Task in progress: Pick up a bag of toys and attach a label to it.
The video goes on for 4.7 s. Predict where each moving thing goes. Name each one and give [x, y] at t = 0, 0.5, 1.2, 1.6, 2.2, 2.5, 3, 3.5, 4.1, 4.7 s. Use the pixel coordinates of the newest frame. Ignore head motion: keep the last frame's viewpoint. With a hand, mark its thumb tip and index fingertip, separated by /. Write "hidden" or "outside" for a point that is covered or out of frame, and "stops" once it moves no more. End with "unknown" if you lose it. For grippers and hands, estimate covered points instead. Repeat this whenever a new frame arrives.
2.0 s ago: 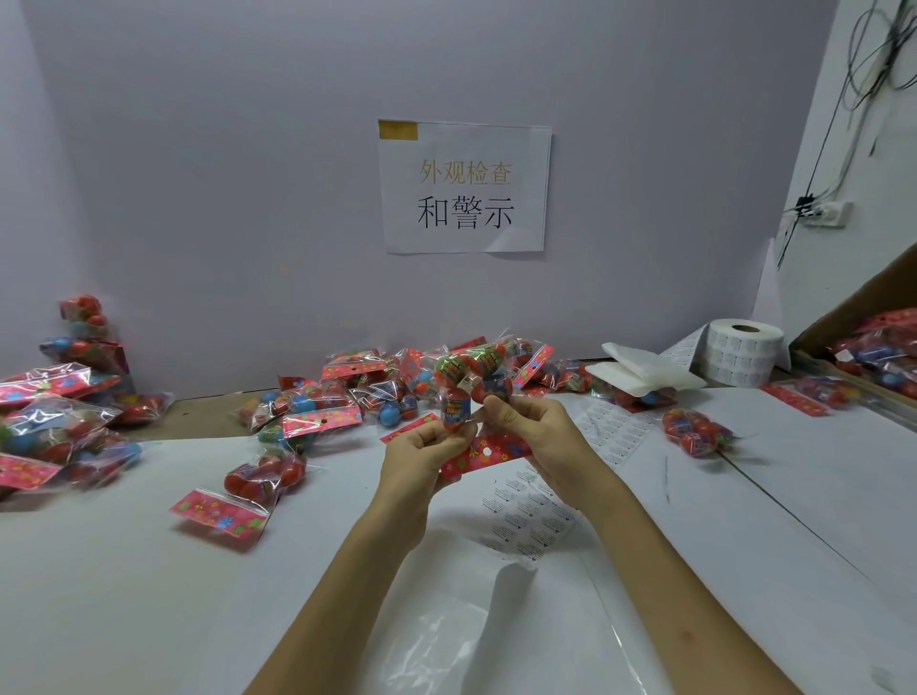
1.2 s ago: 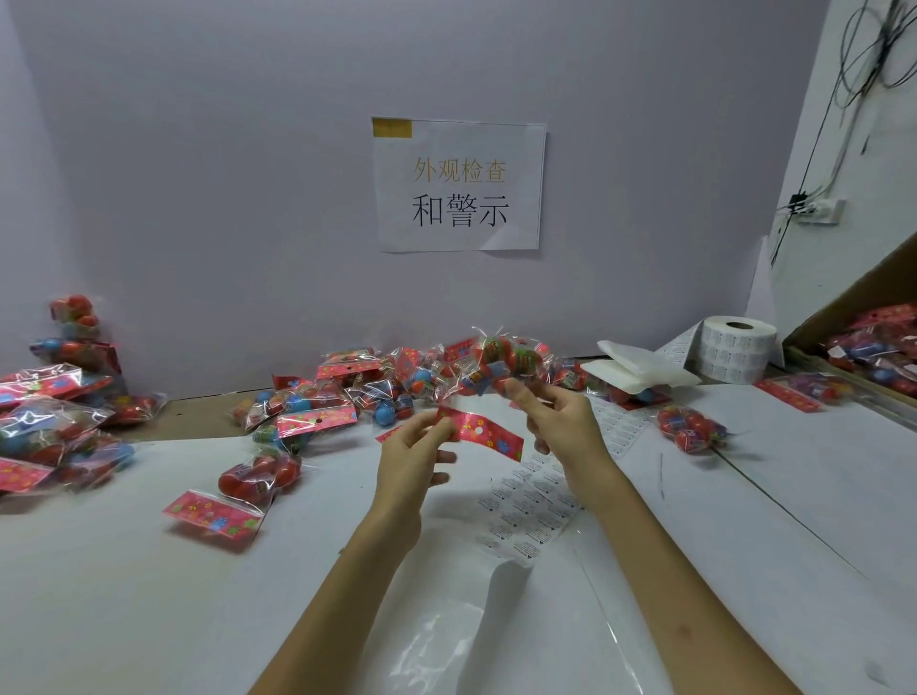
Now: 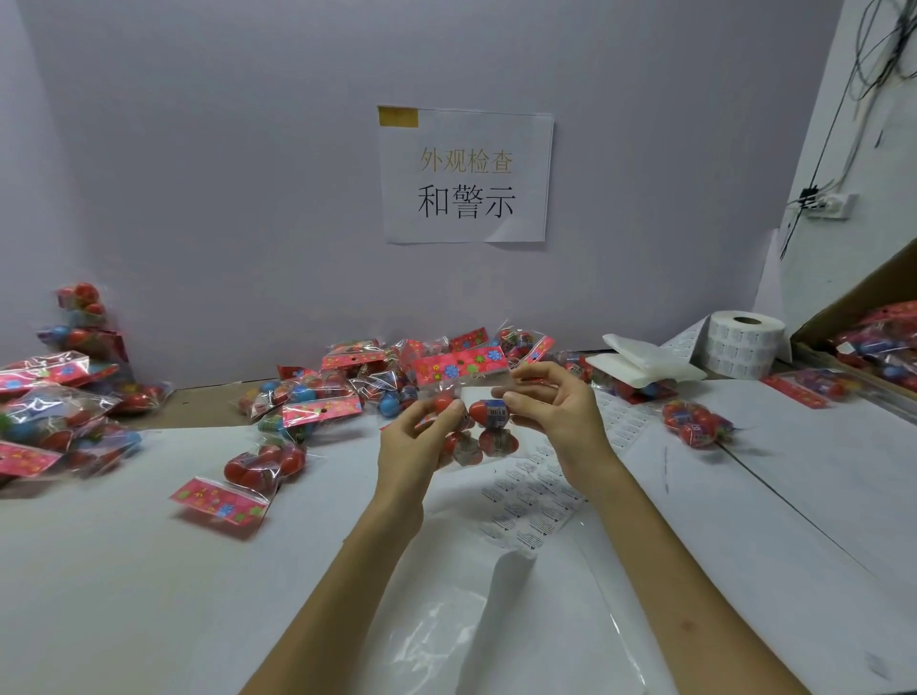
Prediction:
clear toy bag with red header: [470, 408] [461, 415] [428, 444] [398, 441] stops
strip of white sticker labels: [530, 502] [530, 502] [523, 507] [540, 479] [531, 457] [493, 434] [493, 427] stops
left hand: [460, 398]/[457, 398] [453, 402]/[452, 409] [426, 427]/[412, 397] [489, 447]/[468, 427] [500, 473]/[503, 454] [476, 446]/[472, 427] stops
right hand: [503, 395]/[511, 375] [512, 399]/[507, 381] [504, 509]/[492, 447] [526, 435]/[517, 406] [582, 391]/[578, 370] [537, 382]/[527, 367] [613, 306]/[570, 312] [607, 323]/[585, 325] [647, 303]/[627, 303] [485, 456]/[493, 424]

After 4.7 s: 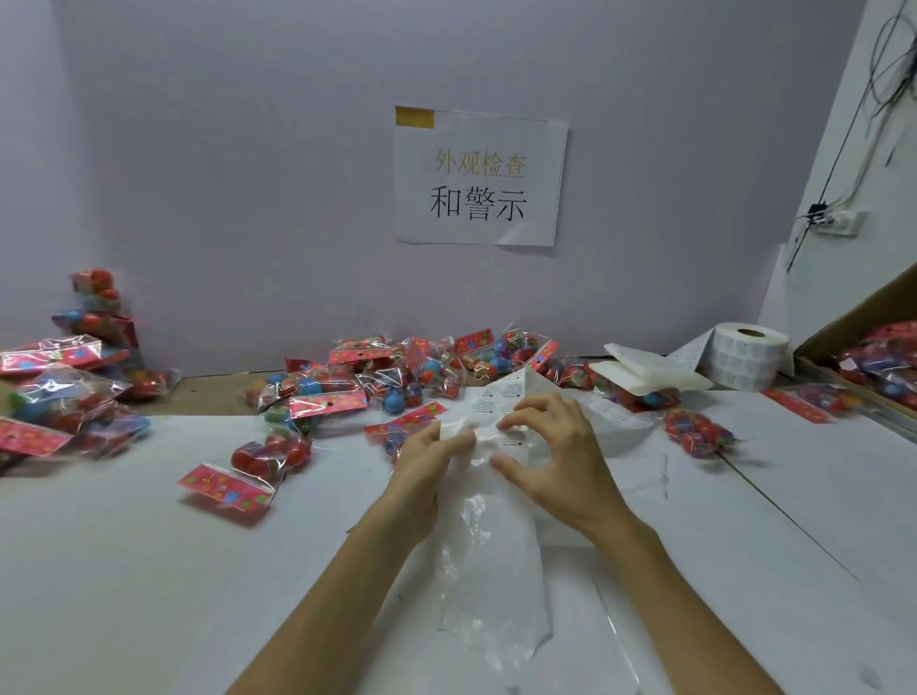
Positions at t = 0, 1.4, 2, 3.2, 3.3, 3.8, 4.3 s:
clear toy bag with red header: [401, 433] [401, 433] [401, 433] [445, 433] [449, 417] [503, 389] [455, 385]
strip of white sticker labels: [499, 423] [507, 418] [547, 509] [550, 537] stops
small white sticker label: hidden [551, 399] [593, 399] [511, 398] [513, 396] [520, 387] [528, 377]
left hand: [478, 443]/[481, 426] [498, 460]/[475, 401] [524, 465]/[534, 456] [461, 452]/[452, 422] [463, 433]/[454, 409] [518, 425]/[466, 371] [478, 418]/[467, 400]
right hand: [489, 455]/[498, 424] [540, 411]/[541, 388] [565, 398]/[578, 372] [538, 401]/[538, 370] [536, 398]/[538, 369] [512, 428]/[549, 371] [538, 396]/[555, 355]

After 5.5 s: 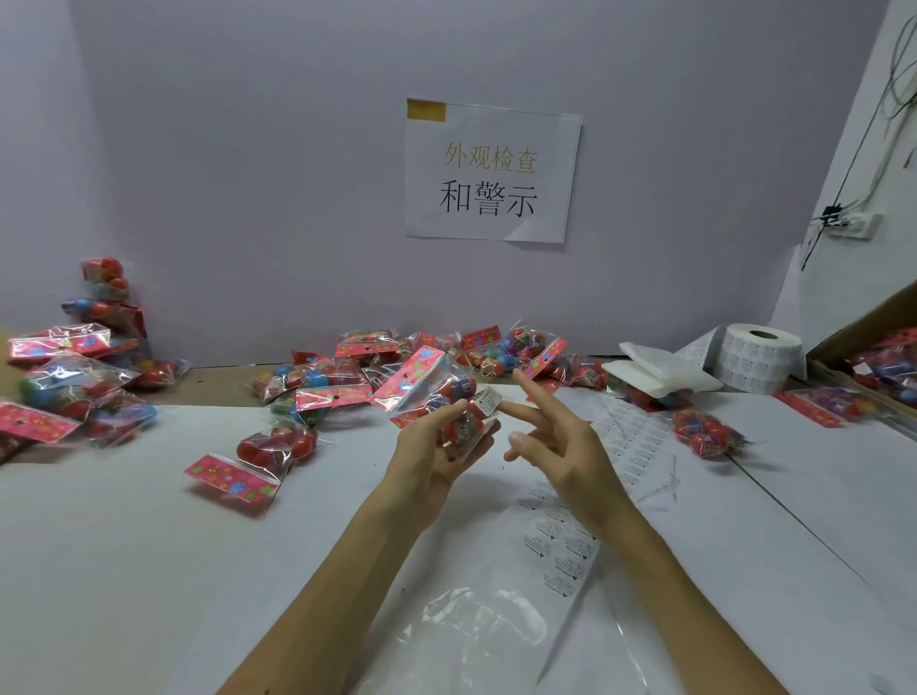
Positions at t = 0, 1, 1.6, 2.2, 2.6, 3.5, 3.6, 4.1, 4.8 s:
clear toy bag with red header: [441, 398] [474, 399] [471, 397] [467, 399] [473, 398] [485, 394] [491, 398] [499, 400] [530, 433]
small white sticker label: [487, 401] [518, 426] [512, 428] [515, 421] [520, 424] [511, 424] [514, 430] [522, 433] [543, 473]
left hand: [469, 405]/[474, 397] [495, 424]/[497, 410] [492, 422]/[495, 411] [489, 420]/[494, 415] [495, 421]/[498, 412] [509, 422]/[478, 399] [517, 433]/[483, 402] [516, 445]/[487, 407] [534, 483]/[518, 423]
right hand: [510, 431]/[514, 365] [526, 410]/[517, 411] [519, 412]/[512, 411] [500, 437]/[508, 410] [532, 409]/[512, 417] [511, 425]/[514, 410] [517, 417]/[517, 416] [533, 415]/[523, 425] [541, 412]/[541, 423]

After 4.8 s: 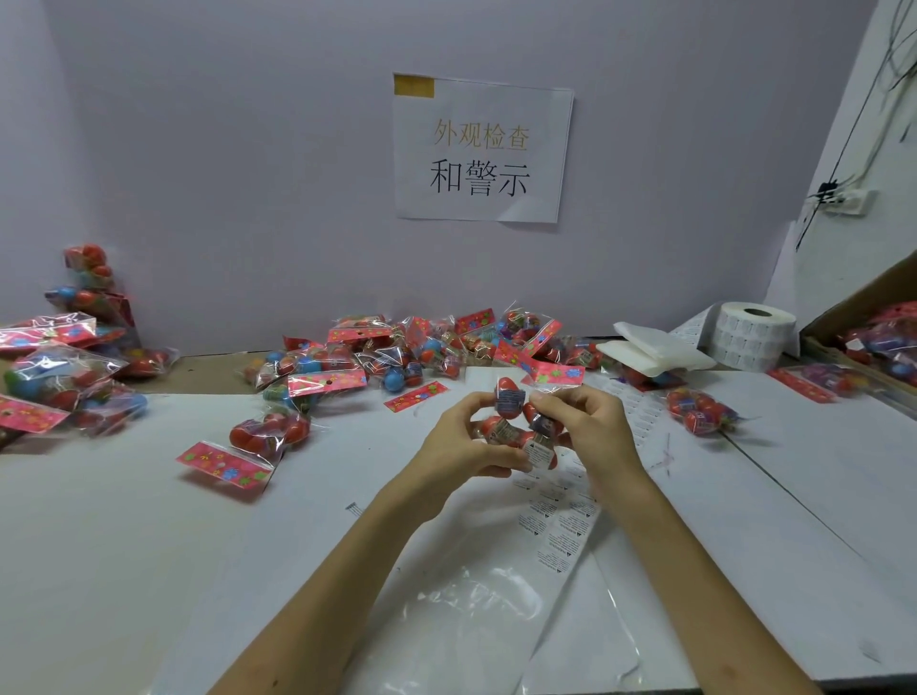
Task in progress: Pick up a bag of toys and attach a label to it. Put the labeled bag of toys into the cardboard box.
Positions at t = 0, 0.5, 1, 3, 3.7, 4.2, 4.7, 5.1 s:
clear toy bag with red header: [523, 413] [526, 395] [541, 378] hidden hidden hidden hidden hidden
small white sticker label: [537, 453] [527, 448] [499, 405] hidden hidden hidden hidden hidden
clear toy bag with red header: [579, 353] [579, 353] [579, 353] hidden hidden [569, 349] [551, 350] [492, 354]
left hand: [528, 462]/[512, 403] [529, 433]/[515, 408] [511, 413]/[486, 384] [501, 399]/[505, 392] [496, 426]/[511, 422] [499, 424]/[518, 418] [476, 404]/[494, 396] [459, 367]/[450, 367]
right hand: [534, 392]/[534, 404] [533, 385]/[535, 397] [537, 387]/[540, 385] [720, 318]/[706, 317] [536, 388]/[561, 344] [560, 369]/[575, 347] [543, 344]/[548, 345] [521, 345]/[504, 336]

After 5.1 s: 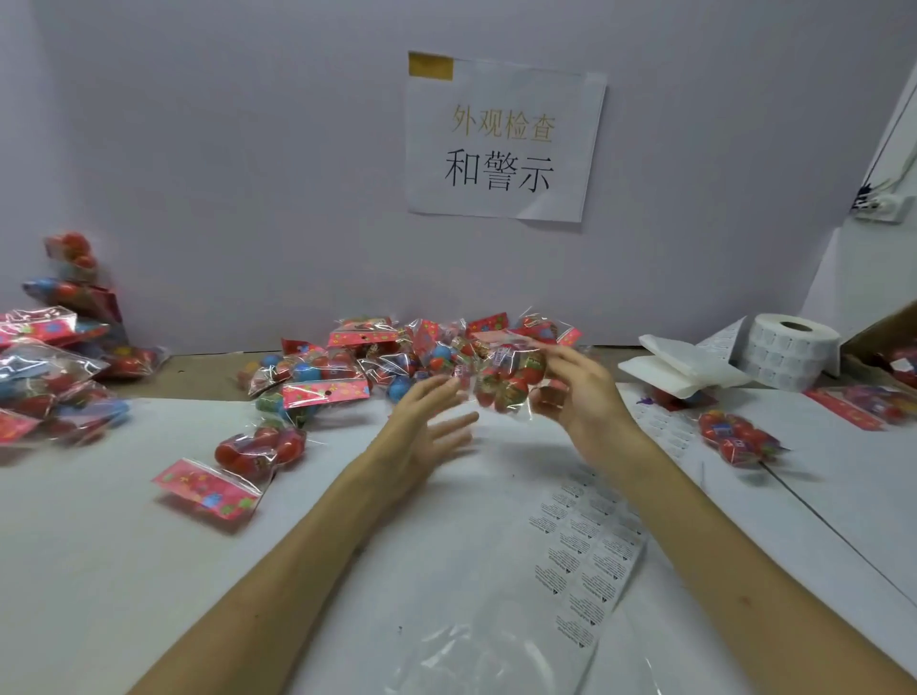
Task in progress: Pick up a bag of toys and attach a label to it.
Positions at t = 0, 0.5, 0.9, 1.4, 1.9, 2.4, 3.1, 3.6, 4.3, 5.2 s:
clear toy bag with red header: [513, 373] [493, 396] [499, 420] [488, 449] [488, 456] [496, 428] [495, 434] [503, 433] [505, 440] [483, 439]
left hand: [474, 385]/[462, 381] [476, 422]/[472, 399] [493, 436]/[496, 414] [494, 441]/[493, 438] [496, 441]/[491, 434] [505, 451]/[502, 416] [499, 452]/[499, 416] [498, 455]/[499, 418] [507, 469]/[502, 425] [476, 433]/[438, 364]
right hand: [543, 361]/[524, 350] [515, 388]/[509, 391] [517, 398]/[514, 401] [504, 405]/[502, 396] [493, 410]/[490, 420] [512, 399]/[519, 415] [513, 408]/[515, 410] [515, 400]/[515, 398] [503, 410]/[507, 405] [558, 497]/[561, 424]

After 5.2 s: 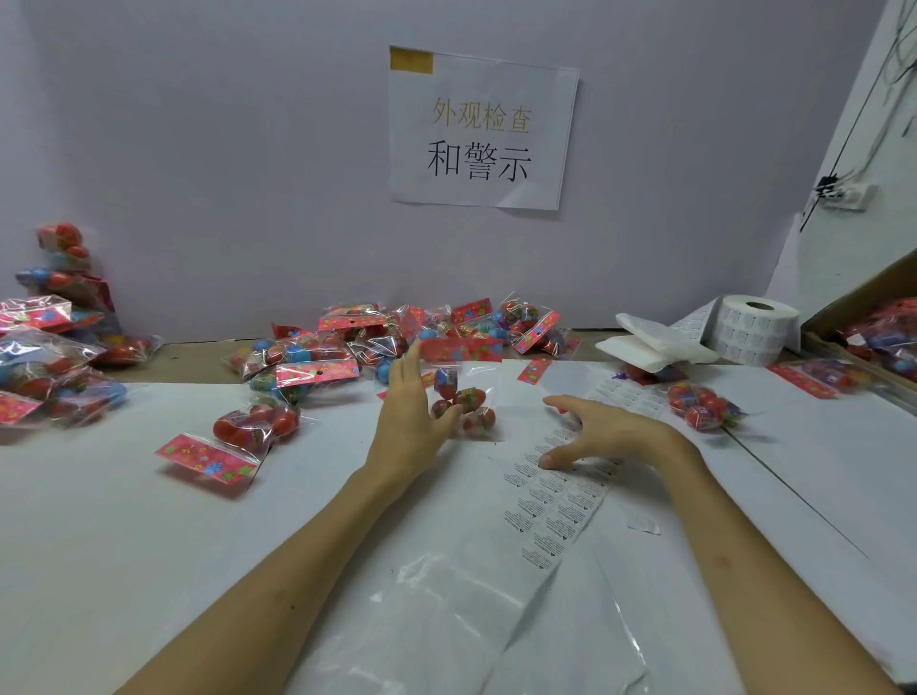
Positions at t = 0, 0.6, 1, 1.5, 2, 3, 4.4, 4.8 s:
strip of white sticker labels: [557, 499] [567, 435] [566, 420] [488, 385] [478, 381] [480, 379] [560, 443] [571, 466]
clear toy bag with red header: [461, 393] [449, 378] stops
small white sticker label: hidden hidden hidden hidden hidden [494, 399] [614, 334] [536, 338]
left hand: [460, 405]/[424, 342] [506, 439]/[501, 410] [510, 459]/[509, 415] [475, 417]/[472, 380] [485, 414]/[473, 368] [475, 425]/[470, 363] [494, 448]/[519, 415] [503, 451]/[524, 463]
right hand: [537, 461]/[540, 397] [572, 386]/[583, 360] [580, 354]/[591, 340] [510, 378]/[515, 371] [491, 409]/[498, 385] [486, 407]/[494, 401] [600, 338]/[613, 310] [552, 355]/[553, 306]

